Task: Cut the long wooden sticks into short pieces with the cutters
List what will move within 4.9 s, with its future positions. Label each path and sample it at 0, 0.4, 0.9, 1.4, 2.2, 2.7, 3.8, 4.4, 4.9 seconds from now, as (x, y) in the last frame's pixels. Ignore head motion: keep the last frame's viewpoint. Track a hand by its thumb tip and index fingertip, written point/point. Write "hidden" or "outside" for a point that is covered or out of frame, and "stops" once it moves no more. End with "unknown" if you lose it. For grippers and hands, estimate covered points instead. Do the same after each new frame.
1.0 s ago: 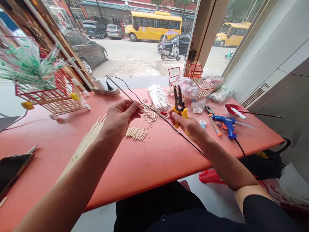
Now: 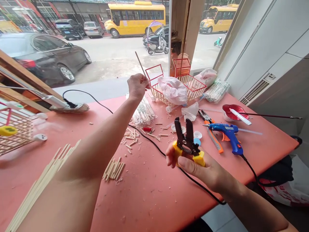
yellow-handled cutters: (187, 147) (186, 149) (185, 152) (183, 153) (155, 162) (130, 158) (141, 160) (129, 174) (129, 175)
thin wooden stick: (144, 73) (147, 73) (147, 74) (140, 88) (108, 153) (104, 166) (116, 168) (103, 185) (100, 189)
right hand: (177, 157)/(168, 157) (175, 161)/(166, 159) (174, 164)/(166, 161) (173, 166)/(166, 160) (136, 183)/(149, 168) (110, 178)/(127, 160) (132, 170)/(141, 165) (110, 193)/(133, 182) (107, 197)/(132, 184)

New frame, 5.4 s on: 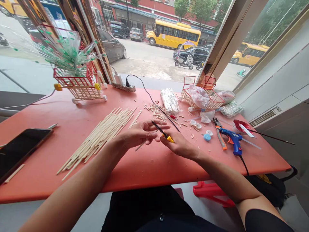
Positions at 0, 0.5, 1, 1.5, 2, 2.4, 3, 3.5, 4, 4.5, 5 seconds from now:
yellow-handled cutters: (166, 135) (175, 123) (170, 127) (168, 130) (167, 130) (168, 127) (173, 125) stops
thin wooden stick: (145, 141) (144, 139) (147, 137) (158, 136) (160, 137) (160, 133) (161, 127) stops
left hand: (159, 136)/(165, 124) (161, 126)/(162, 126) (161, 125)/(161, 118) (163, 124)/(160, 117) (165, 125)/(161, 119) (161, 123)/(157, 120) (162, 121)/(154, 120) (159, 119)/(160, 116) (162, 119)/(161, 117) (159, 123)/(161, 116) (158, 123)/(161, 115)
right hand: (155, 138)/(160, 142) (166, 125)/(167, 128) (162, 133)/(169, 135) (162, 135)/(165, 135) (160, 136)/(163, 135) (157, 133)/(163, 136) (162, 128)/(167, 134) (163, 128)/(169, 133) (162, 131)/(167, 133) stops

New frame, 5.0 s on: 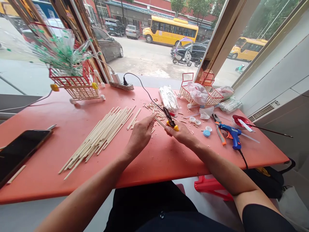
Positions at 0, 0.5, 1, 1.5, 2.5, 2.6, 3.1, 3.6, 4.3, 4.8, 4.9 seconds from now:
yellow-handled cutters: (171, 122) (172, 122) (169, 127) (168, 136) (178, 117) (177, 117) (173, 122) (176, 118) (175, 125) (174, 127) (173, 127)
thin wooden stick: (161, 123) (161, 121) (161, 129) (162, 137) (168, 127) (168, 127) (164, 134) (163, 130) (159, 131) stops
left hand: (157, 120)/(160, 112) (155, 118)/(158, 111) (158, 124)/(161, 124) (160, 139)/(158, 146) (171, 132)/(169, 139) (172, 132)/(170, 138) (173, 131)/(169, 136) (168, 130)/(167, 133) (164, 132)/(162, 138) stops
right hand: (164, 127)/(167, 129) (164, 125)/(169, 130) (165, 131)/(167, 133) (173, 139)/(173, 138) (168, 120)/(171, 123) (168, 121)/(171, 123) (165, 124)/(168, 127) (167, 122)/(169, 123) (168, 129)/(167, 128) (168, 131)/(166, 130) (167, 132)/(166, 131)

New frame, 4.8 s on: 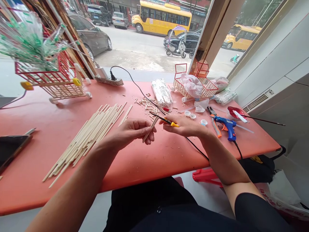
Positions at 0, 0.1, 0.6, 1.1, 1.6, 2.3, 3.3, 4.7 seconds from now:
yellow-handled cutters: (168, 122) (167, 122) (165, 122) (168, 120) (165, 121) (161, 122) (160, 124) (170, 115)
thin wooden stick: (150, 130) (150, 130) (149, 130) (150, 130) (147, 126) (143, 129) (146, 128) (150, 128)
left hand: (155, 129)/(155, 135) (155, 130)/(155, 135) (156, 129)/(154, 135) (155, 138)/(152, 137) (152, 120)/(152, 118) (157, 121)/(152, 124) (158, 122)/(152, 124) (159, 122)/(153, 122)
right hand: (161, 127)/(160, 126) (161, 128)/(160, 127) (159, 127)/(164, 130) (160, 123)/(167, 127) (159, 124)/(166, 127) (156, 126)/(162, 124) (155, 129)/(157, 127) (158, 120)/(159, 122)

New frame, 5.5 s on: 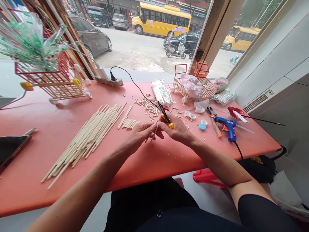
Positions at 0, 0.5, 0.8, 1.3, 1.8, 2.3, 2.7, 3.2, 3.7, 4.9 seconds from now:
yellow-handled cutters: (167, 119) (168, 118) (166, 121) (159, 127) (161, 125) (174, 111) (167, 118) (161, 128) (160, 131) (164, 120)
thin wooden stick: (155, 131) (153, 132) (153, 133) (150, 135) (155, 131) (153, 113) (148, 117) (143, 120) (145, 121) (153, 130)
left hand: (163, 123)/(163, 134) (161, 123)/(162, 131) (163, 125)/(160, 134) (160, 127)/(154, 134) (156, 134)/(154, 140) (151, 119)/(147, 113) (152, 114)/(153, 114) (148, 114)/(147, 119) (151, 116)/(149, 122) (163, 126)/(156, 137)
right hand: (159, 123)/(162, 124) (159, 122)/(163, 122) (159, 123)/(162, 125) (162, 131)/(157, 128) (160, 129)/(162, 129) (163, 114)/(166, 117) (158, 120)/(162, 122) (152, 132)/(157, 131) (160, 134)/(155, 131) (153, 126)/(159, 127)

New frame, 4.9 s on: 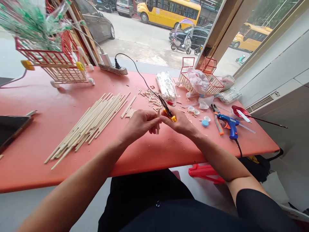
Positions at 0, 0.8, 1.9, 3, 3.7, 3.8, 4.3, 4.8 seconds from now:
yellow-handled cutters: (169, 113) (166, 119) (169, 116) (172, 112) (171, 116) stops
left hand: (168, 118)/(161, 129) (168, 121)/(165, 129) (167, 121)/(165, 127) (162, 117)/(162, 110) (163, 122)/(164, 116) (163, 121)/(165, 116) (163, 122)/(166, 115) (161, 124)/(165, 116)
right hand: (158, 117)/(164, 119) (165, 123)/(163, 119) (164, 118)/(166, 118) (165, 116)/(166, 117) (164, 121)/(168, 121) (164, 121)/(167, 121) (164, 120)/(164, 120) (163, 119)/(170, 123)

